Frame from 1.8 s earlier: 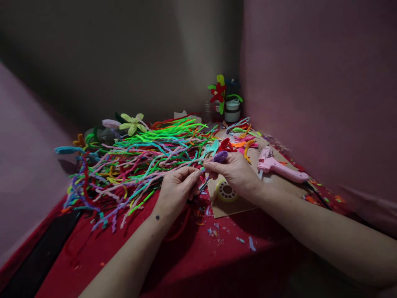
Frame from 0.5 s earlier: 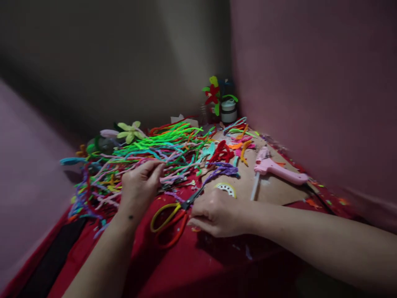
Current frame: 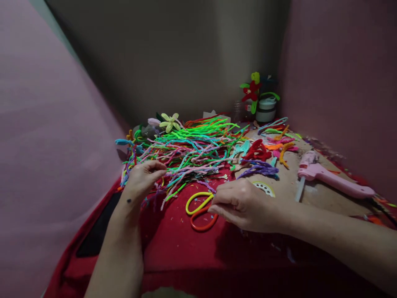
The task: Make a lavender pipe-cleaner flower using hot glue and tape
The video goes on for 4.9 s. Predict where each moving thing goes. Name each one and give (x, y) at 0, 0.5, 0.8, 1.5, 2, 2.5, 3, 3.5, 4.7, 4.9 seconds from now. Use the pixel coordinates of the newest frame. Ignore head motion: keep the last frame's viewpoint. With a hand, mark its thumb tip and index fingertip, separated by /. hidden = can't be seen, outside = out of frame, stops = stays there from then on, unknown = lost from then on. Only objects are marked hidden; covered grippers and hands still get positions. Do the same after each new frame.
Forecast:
lavender pipe cleaner: hidden hidden (156, 159) (161, 156) (193, 161) (200, 157) (157, 139) (151, 152) (211, 170) (212, 171)
left hand: (169, 172)/(167, 171) (162, 167)/(162, 170) (149, 162)/(151, 164) (141, 160)/(138, 160) (185, 170)/(184, 174) (180, 169)/(180, 172) (147, 162)/(146, 162) (147, 165)/(145, 165) (203, 166)/(197, 163) (202, 167)/(196, 163)
right hand: (212, 209)/(216, 214) (211, 201)/(215, 208) (192, 179)/(185, 177) (179, 163)/(178, 161) (213, 149)/(211, 150) (232, 141)/(230, 140) (231, 150)/(229, 150) (207, 186)/(205, 191) (215, 183)/(220, 189) (215, 182)/(218, 187)

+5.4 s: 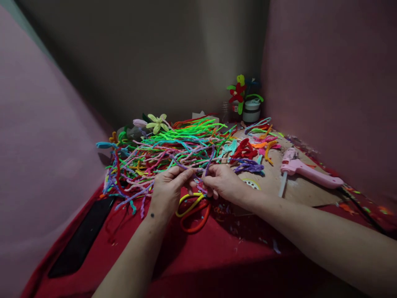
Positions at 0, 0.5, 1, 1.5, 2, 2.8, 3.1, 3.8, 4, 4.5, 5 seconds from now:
lavender pipe cleaner: (203, 170) (201, 169) (190, 168) (187, 169) (186, 168) (186, 170) (185, 169) (188, 172) (188, 172) (190, 170) (194, 175)
left hand: (195, 171)/(197, 174) (206, 179)/(206, 175) (196, 173)/(191, 172) (191, 169)/(187, 173) (197, 172)/(195, 172) (197, 171)/(193, 178) (194, 170)/(190, 180) (196, 171)/(192, 178) (196, 171)/(193, 177) (197, 170)/(193, 182) (194, 179)/(201, 173)
right hand: (203, 182)/(205, 185) (205, 190)/(200, 195) (197, 185)/(199, 185) (195, 180)/(203, 181) (196, 180)/(202, 175) (196, 180)/(205, 194) (196, 181)/(202, 191) (196, 181)/(196, 187) (196, 182)/(196, 187) (197, 180)/(199, 185) (202, 181)/(203, 185)

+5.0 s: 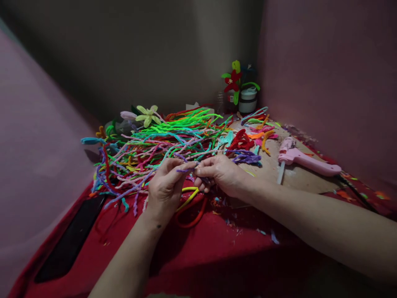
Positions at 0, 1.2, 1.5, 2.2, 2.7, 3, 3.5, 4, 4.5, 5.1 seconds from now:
lavender pipe cleaner: (187, 168) (188, 178) (188, 177) (187, 170) (188, 173) (189, 177) (191, 177) stops
left hand: (187, 173)/(195, 166) (188, 176)/(188, 171) (188, 175)/(192, 173) (186, 170)/(183, 177) (190, 176)/(188, 180) (193, 180)/(191, 185) (191, 175)/(189, 180) (192, 177)/(191, 180) (193, 177)/(190, 178) (195, 174)/(192, 176)
right hand: (196, 175)/(197, 178) (193, 173)/(195, 181) (193, 174)/(195, 180) (190, 178)/(195, 183) (197, 178)/(195, 183) (192, 175)/(182, 173) (193, 182)/(198, 190) (194, 180)/(199, 186) (194, 180)/(196, 183) (196, 179)/(201, 184)

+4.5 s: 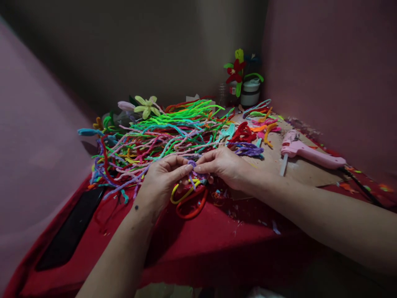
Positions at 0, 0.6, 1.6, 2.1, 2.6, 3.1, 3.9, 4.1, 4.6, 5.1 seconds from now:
lavender pipe cleaner: (193, 167) (194, 169) (197, 161) (198, 160) (200, 161) (202, 164) (200, 166) stops
left hand: (194, 167)/(190, 169) (196, 165)/(193, 167) (199, 171)/(193, 177) (200, 168)/(196, 170) (199, 169)/(198, 169) (198, 173)/(200, 174) (201, 170)/(193, 171) (202, 174)/(195, 171) (202, 179)/(198, 176) (198, 174)/(195, 177)
right hand: (195, 171)/(197, 174) (197, 170)/(201, 175) (198, 166)/(200, 167) (202, 168)/(204, 167) (201, 171)/(207, 169) (202, 170)/(202, 173) (198, 171)/(201, 173) (194, 166)/(201, 173) (197, 162)/(204, 167) (196, 161)/(203, 169)

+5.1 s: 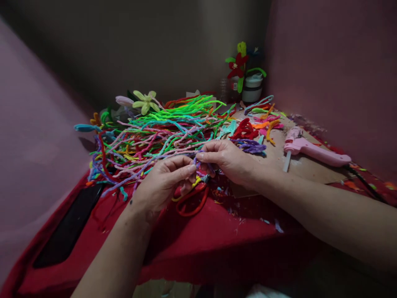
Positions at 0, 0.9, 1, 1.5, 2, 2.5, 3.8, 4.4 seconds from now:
lavender pipe cleaner: (197, 162) (190, 155) (190, 154) (192, 156) (196, 156) (197, 153) (197, 162) (192, 158)
left hand: (198, 171)/(195, 174) (194, 165)/(191, 164) (196, 165)/(193, 166) (199, 167)/(194, 166) (197, 165)/(196, 164) (197, 163)/(194, 164) (197, 164)/(195, 164) (193, 160)/(191, 152)
right hand: (196, 158)/(204, 166) (193, 164)/(200, 167) (194, 157)/(200, 161) (197, 162)/(199, 166) (199, 158)/(209, 168) (195, 160)/(200, 160) (195, 161)/(194, 157) (194, 165)/(202, 176)

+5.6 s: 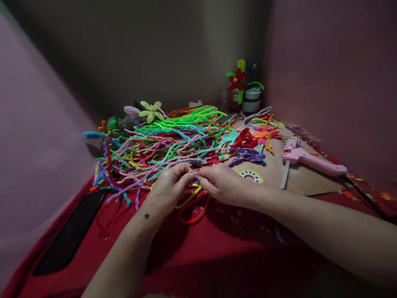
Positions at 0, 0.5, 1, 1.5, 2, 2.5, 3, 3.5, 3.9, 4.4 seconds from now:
lavender pipe cleaner: (196, 175) (195, 166) (194, 168) (192, 166) (192, 169) (193, 169) (193, 167) (197, 166) (199, 167) (199, 171)
left hand: (197, 174)/(192, 182) (195, 169)/(196, 166) (197, 173)/(195, 175) (195, 174)/(194, 175) (198, 174)/(195, 175) (199, 177)/(196, 170) (198, 172)/(194, 163) (202, 169)/(197, 174) (204, 169)/(197, 175) (200, 166)/(197, 174)
right hand: (200, 178)/(205, 188) (198, 168)/(201, 175) (196, 169)/(202, 176) (196, 176)/(200, 177) (194, 178)/(199, 178) (199, 176)/(200, 176) (196, 174)/(202, 183) (194, 177)/(201, 184) (199, 179)/(203, 183) (199, 177)/(205, 185)

